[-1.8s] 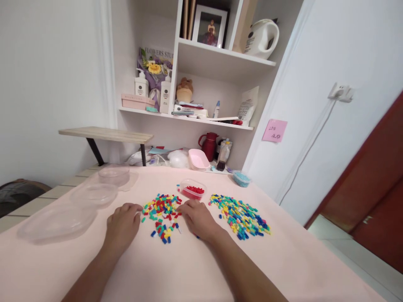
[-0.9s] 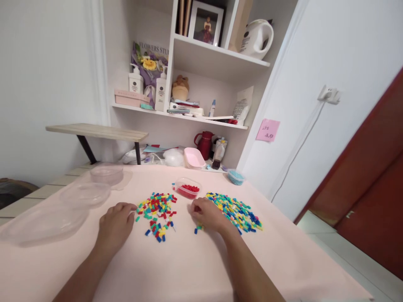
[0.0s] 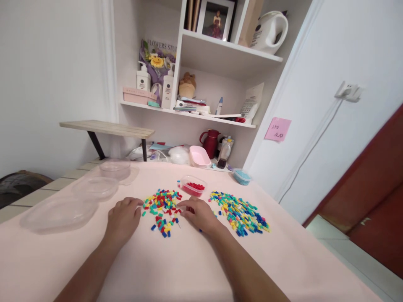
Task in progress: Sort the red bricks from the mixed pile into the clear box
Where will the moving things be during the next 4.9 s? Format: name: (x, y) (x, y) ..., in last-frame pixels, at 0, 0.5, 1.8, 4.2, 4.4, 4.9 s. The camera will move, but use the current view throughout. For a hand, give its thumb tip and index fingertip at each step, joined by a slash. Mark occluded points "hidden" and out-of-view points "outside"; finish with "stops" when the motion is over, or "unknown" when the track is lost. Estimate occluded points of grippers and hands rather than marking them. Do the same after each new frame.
right hand: (184, 213)/(178, 209) (201, 187)/(199, 185) (213, 197)/(208, 198) (174, 184)/(173, 180) (170, 185)/(163, 189) (189, 182)/(195, 182)

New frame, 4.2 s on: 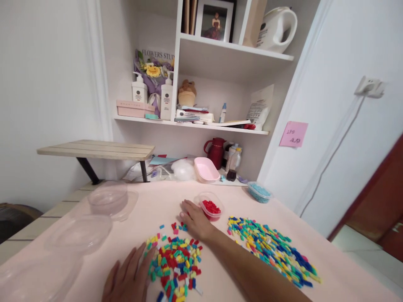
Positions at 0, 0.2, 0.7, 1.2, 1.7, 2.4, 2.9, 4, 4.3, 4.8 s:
clear plastic box with red bricks: (210, 206) (210, 206) (206, 205) (198, 217) (202, 222) stops
right hand: (182, 214)/(180, 206) (178, 221)/(168, 224) (201, 211)/(207, 208) (219, 228)/(208, 226) (207, 254)/(195, 249) (218, 261)/(209, 260) (206, 277)/(203, 277) (206, 247)/(194, 242) (207, 256)/(197, 250) (215, 262)/(207, 257)

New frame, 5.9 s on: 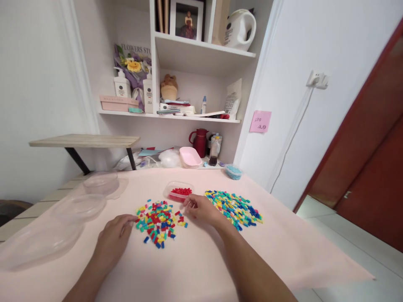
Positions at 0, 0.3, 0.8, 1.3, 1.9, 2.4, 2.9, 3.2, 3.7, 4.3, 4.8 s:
right hand: (189, 214)/(184, 210) (196, 214)/(191, 213) (189, 214)/(180, 211) (185, 213)/(178, 214) (196, 189)/(192, 185) (190, 200)/(186, 196) (187, 211)/(180, 213) (189, 214)/(179, 216) (188, 217)/(178, 216) (191, 188)/(190, 183) (188, 224)/(184, 218)

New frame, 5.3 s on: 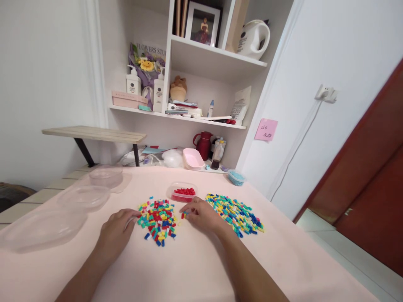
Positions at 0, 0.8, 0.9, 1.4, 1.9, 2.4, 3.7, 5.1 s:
right hand: (188, 217)/(181, 212) (188, 221)/(182, 219) (187, 220)/(185, 218) (194, 188)/(191, 184) (179, 220)/(176, 220) (185, 232)/(181, 231) (200, 191)/(195, 192) (176, 228)/(172, 221)

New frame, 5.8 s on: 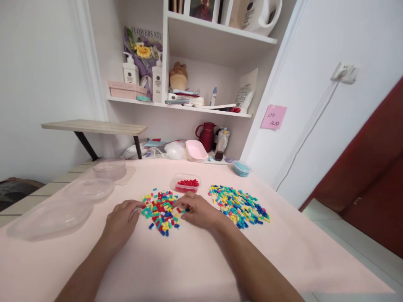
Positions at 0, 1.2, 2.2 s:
right hand: (184, 216)/(175, 209) (192, 188)/(189, 182) (205, 203)/(202, 204)

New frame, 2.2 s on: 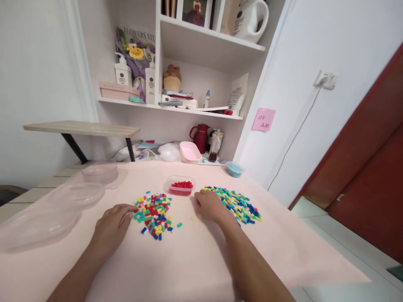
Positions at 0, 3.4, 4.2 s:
left hand: (129, 213)/(136, 212) (131, 259)/(136, 238) (133, 258)/(140, 238)
right hand: (198, 204)/(196, 206) (176, 262)/(166, 228) (177, 228)/(167, 211)

